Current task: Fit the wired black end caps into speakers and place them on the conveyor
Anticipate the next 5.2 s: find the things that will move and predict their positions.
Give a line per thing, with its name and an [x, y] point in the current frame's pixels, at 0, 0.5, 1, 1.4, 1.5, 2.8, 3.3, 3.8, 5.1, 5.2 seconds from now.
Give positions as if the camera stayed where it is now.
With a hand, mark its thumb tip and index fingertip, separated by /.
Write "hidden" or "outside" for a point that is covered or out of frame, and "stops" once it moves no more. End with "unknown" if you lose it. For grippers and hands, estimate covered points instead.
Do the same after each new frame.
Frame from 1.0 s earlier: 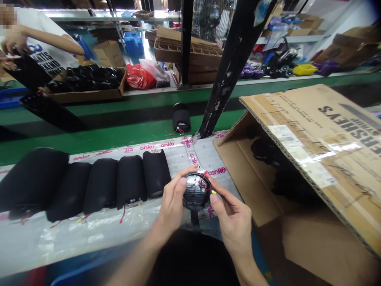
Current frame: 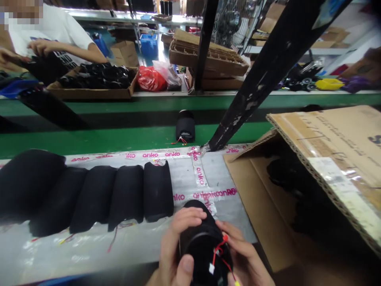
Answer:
black cylindrical speaker: [201, 242] [207, 237] [205, 235] [206, 228] [206, 229] [208, 215] [102, 77] [108, 109] stops
black cylindrical speaker: [185, 126] [185, 126] [185, 126] [185, 126] [185, 126] [185, 126] [185, 126] [185, 126] [208, 248] [204, 243]
left hand: [189, 258]/[201, 223] [191, 221]/[210, 209] [188, 220]/[209, 206] [191, 211]/[210, 199] [191, 212]/[211, 202] [204, 249]/[199, 198] [135, 88]/[122, 78] unknown
right hand: [228, 266]/[222, 240] [225, 239]/[221, 221] [220, 230]/[219, 217] [222, 228]/[220, 210] [222, 229]/[219, 210] [239, 222]/[232, 213] unknown

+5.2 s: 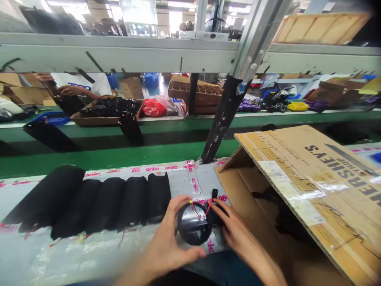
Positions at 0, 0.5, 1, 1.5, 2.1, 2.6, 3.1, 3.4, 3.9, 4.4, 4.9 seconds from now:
black end cap with strap: [217, 214] [218, 215] [218, 215] [218, 215] [218, 215] [218, 215] [218, 215] [218, 215] [216, 217] [232, 218] [229, 226]
left hand: [199, 250]/[187, 197] [184, 204]/[188, 201] [190, 204]/[185, 208] [190, 198]/[186, 201] [196, 206]/[188, 211] [189, 200]/[187, 206] [194, 199]/[193, 204] [188, 197]/[185, 202] [206, 220]/[199, 215] [209, 213]/[209, 216] [209, 214]/[211, 217]
right hand: [230, 228]/[210, 202] [227, 233]/[203, 205] [190, 246]/[198, 202] [188, 239]/[200, 199] [186, 241]/[198, 203] [186, 240]/[198, 202] [187, 240]/[199, 203] [197, 246]/[204, 201] [219, 225]/[213, 199] [246, 218]/[223, 199] [229, 241]/[225, 204]

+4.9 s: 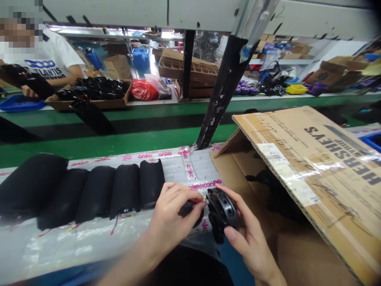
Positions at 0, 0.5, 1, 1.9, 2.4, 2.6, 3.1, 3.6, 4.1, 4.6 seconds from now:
black cylindrical speaker: [190, 211] [189, 213] [188, 210] [182, 213] [187, 209] stops
left hand: [202, 199]/[204, 202] [201, 202]/[205, 204] [199, 204]/[198, 202] [175, 202]/[187, 186] [173, 199]/[185, 186] [169, 205]/[174, 191] [172, 197]/[176, 199] [173, 193]/[191, 186] [175, 196]/[192, 190] [174, 197]/[193, 190]
right hand: [222, 225]/[219, 189] [220, 230]/[217, 187] [224, 230]/[211, 187] [189, 238]/[188, 190] [202, 207]/[204, 193] [201, 208]/[204, 195] [201, 213]/[200, 203] [198, 228]/[201, 201] stops

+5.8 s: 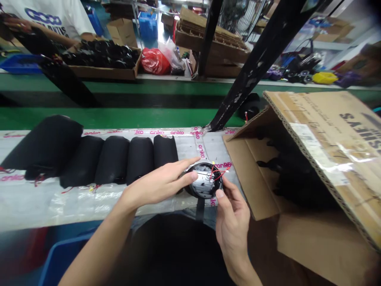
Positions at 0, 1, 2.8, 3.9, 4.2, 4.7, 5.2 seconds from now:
black cylindrical speaker: [204, 180] [203, 177] [137, 75] stops
black cylindrical speaker: [166, 152] [166, 152] [168, 165] [197, 169] stops
black end cap with strap: hidden hidden [239, 155] [237, 147] stops
left hand: [196, 182]/[204, 160] [191, 205]/[192, 164] [185, 156]/[175, 136] [186, 162]/[194, 155] [197, 162]/[204, 155] [195, 162]/[203, 154] [190, 149]/[197, 154]
right hand: [217, 190]/[220, 176] [214, 192]/[215, 178] [229, 167]/[233, 162] [217, 180]/[213, 159] [211, 155]/[206, 156] [205, 155]/[199, 159] [206, 155]/[200, 162]

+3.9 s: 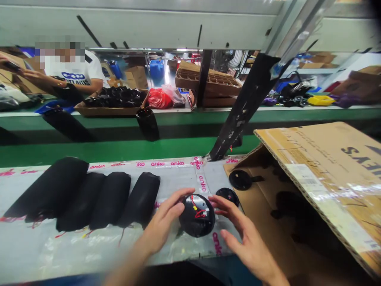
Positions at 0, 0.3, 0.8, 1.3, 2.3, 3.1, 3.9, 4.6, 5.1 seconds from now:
left hand: [184, 204]/[194, 193] [196, 204]/[204, 195] [194, 204]/[203, 193] [188, 191]/[195, 195] [198, 199]/[192, 198] [185, 199]/[184, 201] [180, 233]/[183, 234] [190, 229]/[186, 231] [188, 222]/[191, 225]
right hand: [220, 225]/[214, 198] [211, 197]/[205, 196] [204, 196]/[198, 201] [205, 196]/[200, 204] [203, 197]/[209, 210] [191, 232]/[205, 202] [211, 229]/[209, 198] [193, 231]/[197, 236] [199, 232]/[198, 230]

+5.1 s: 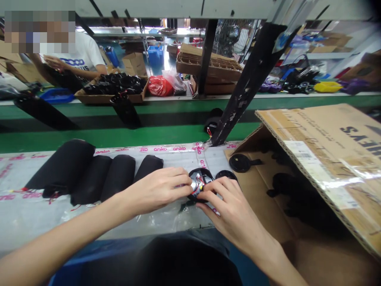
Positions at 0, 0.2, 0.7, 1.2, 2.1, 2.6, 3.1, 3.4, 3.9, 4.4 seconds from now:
left hand: [190, 192]/[192, 196] [190, 195]/[189, 196] [194, 202]/[192, 200] [193, 201]/[189, 203] [190, 194]/[189, 196] [200, 175]/[209, 176] [208, 177]/[212, 178] [208, 177]/[210, 175] [205, 183]/[202, 167] [196, 174]/[194, 184]
right hand: [200, 201]/[198, 200] [195, 203]/[196, 203] [199, 201]/[201, 205] [197, 204]/[200, 205] [197, 205]/[200, 205] [190, 199]/[195, 208] [194, 202]/[194, 206] [216, 170]/[215, 175] [207, 171]/[207, 178] [209, 172]/[208, 178]

